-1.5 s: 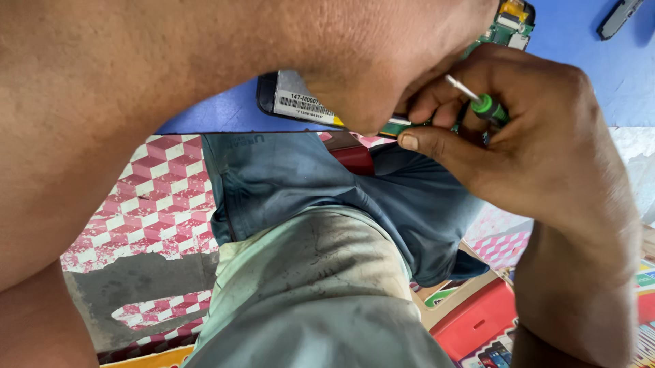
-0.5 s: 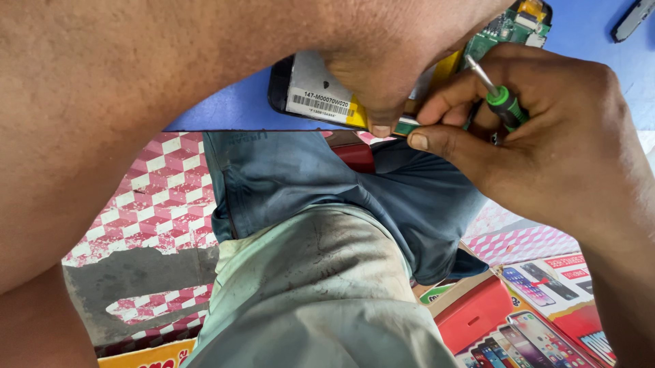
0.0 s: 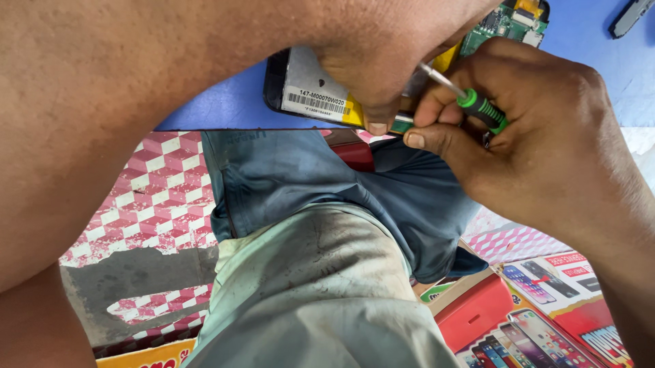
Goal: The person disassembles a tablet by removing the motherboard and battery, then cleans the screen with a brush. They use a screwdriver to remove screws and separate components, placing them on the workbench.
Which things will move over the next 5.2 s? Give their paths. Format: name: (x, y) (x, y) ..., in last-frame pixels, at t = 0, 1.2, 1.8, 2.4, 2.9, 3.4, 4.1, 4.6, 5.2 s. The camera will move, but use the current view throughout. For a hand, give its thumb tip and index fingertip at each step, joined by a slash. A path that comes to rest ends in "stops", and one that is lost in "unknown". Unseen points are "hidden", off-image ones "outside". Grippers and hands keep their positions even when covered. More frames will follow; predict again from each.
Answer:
green and black screwdriver: (475, 105) (447, 103) (467, 138) (472, 144) (475, 157) (625, 73) (567, 17) (527, 25) (515, 154)
green motherboard: (481, 41) (469, 32) (479, 56) (482, 72) (485, 72) (468, 89) (447, 109) (445, 113) (437, 109)
tablet screen assembly with black frame and yellow tape: (394, 70) (391, 68) (399, 70) (393, 61) (405, 59) (357, 92) stops
left hand: (373, 129)/(460, 48) (345, 128)/(415, 48) (365, 123)/(428, 60) (361, 132)/(410, 85) (397, 98)/(428, 45) unknown
right hand: (420, 137)/(435, 120) (419, 133)/(426, 114) (403, 135)/(422, 113) (422, 146)/(438, 114) (420, 148)/(440, 116) (536, 66)/(558, 46) (494, 64)/(508, 45) (498, 68)/(511, 53) (429, 174)/(492, 108)

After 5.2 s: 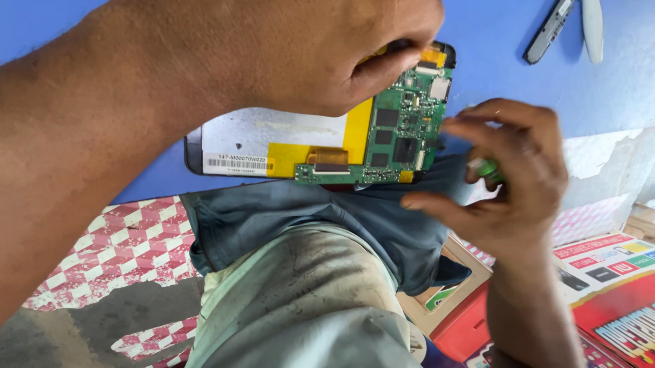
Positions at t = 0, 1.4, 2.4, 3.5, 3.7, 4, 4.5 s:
green and black screwdriver: (485, 169) (568, 195) (477, 151) (565, 121) (550, 122) (544, 120) (555, 150)
green motherboard: (405, 128) (505, 66) (393, 98) outside outside outside outside
tablet screen assembly with black frame and yellow tape: (317, 121) (317, 121) (343, 86) (368, 75) (368, 75) (368, 75) (360, 66)
left hand: (419, 65)/(409, 43) (454, 127)/(418, 66) (332, 154)/(453, 17) unknown
right hand: (405, 191)/(458, 125) (507, 122)/(555, 122) (396, 163)/(439, 105) (490, 95)/(514, 82) (472, 98)/(502, 79) (455, 96)/(490, 77) (483, 124)/(511, 98)

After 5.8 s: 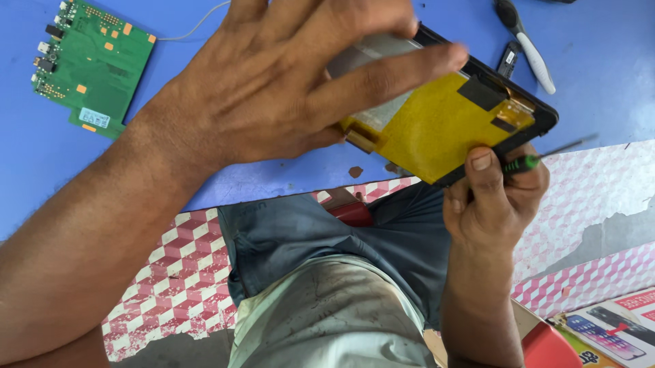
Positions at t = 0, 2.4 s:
green and black screwdriver: (525, 163) (528, 118)
tablet screen assembly with black frame and yellow tape: (430, 107) (403, 85)
left hand: (347, 135)/(431, 58) (326, 57)/(300, 48)
right hand: (483, 157)/(476, 148) (491, 105)/(504, 79)

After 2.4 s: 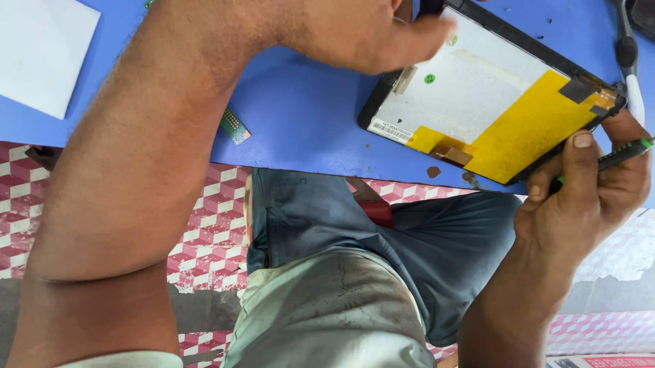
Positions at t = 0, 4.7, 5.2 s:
green and black screwdriver: (619, 155) (482, 191) (477, 197)
right hand: (582, 133)/(602, 111) (484, 192)/(494, 173) (476, 198)/(481, 177)

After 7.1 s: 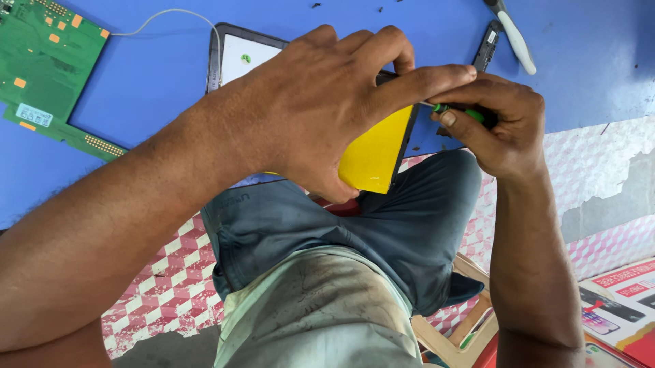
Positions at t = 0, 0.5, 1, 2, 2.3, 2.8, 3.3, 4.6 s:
green and black screwdriver: (452, 110) (498, 112) (481, 102) (535, 69) (551, 145) (526, 104) (504, 77) (465, 125)
tablet screen assembly with black frame and yellow tape: (322, 112) (323, 109) (334, 96) (371, 83) (372, 83) (373, 88) (365, 119) (358, 128)
left hand: (337, 190)/(460, 72) (335, 173)/(491, 68) (350, 171)/(473, 74) (377, 148)/(441, 76) (372, 171)/(444, 77) (378, 173)/(469, 46) (373, 188)/(420, 68) (379, 193)/(421, 56)
right hand: (444, 112)/(440, 97) (428, 120)/(480, 87) (463, 64)/(459, 69) (518, 86)/(501, 78) (462, 135)/(533, 88) (499, 88)/(503, 91) (490, 79)/(470, 85) (449, 116)/(458, 103)

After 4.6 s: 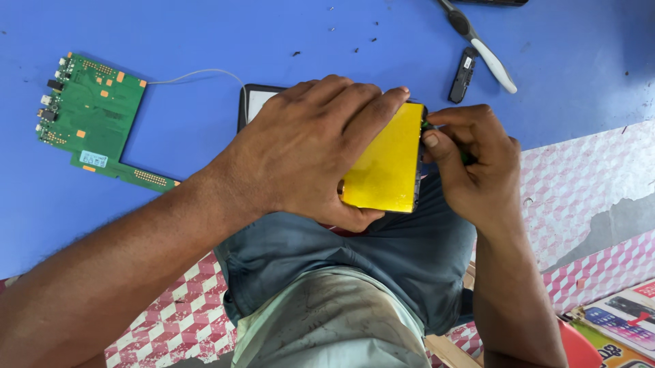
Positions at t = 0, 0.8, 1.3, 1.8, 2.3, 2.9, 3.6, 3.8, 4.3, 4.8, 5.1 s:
green and black screwdriver: (448, 141) (473, 159) (450, 126) (478, 128) (490, 126) (491, 136) (485, 143) (483, 143) (479, 145) (474, 166) (479, 169)
tablet screen assembly with black frame and yellow tape: (346, 151) (337, 140) (340, 135) (364, 136) (373, 123) (373, 126) (377, 122) (375, 121) (378, 112) (370, 121) (362, 120)
left hand: (370, 211)/(395, 86) (375, 195)/(401, 62) (369, 198)/(432, 101) (383, 187)/(417, 88) (339, 130)/(332, 111) (330, 125)/(344, 108) (335, 135)/(336, 120) (330, 130)/(338, 118) (338, 135)/(340, 124) (325, 136)/(333, 128) (327, 122)/(342, 103)
right hand: (432, 133)/(439, 121) (444, 155)/(446, 149) (415, 133)/(427, 116) (423, 138)/(454, 108) (430, 129)/(470, 113) (435, 133)/(473, 119) (427, 133)/(466, 134) (427, 136)/(466, 135) (421, 137)/(451, 134) (420, 146)/(455, 141) (426, 148)/(468, 138)

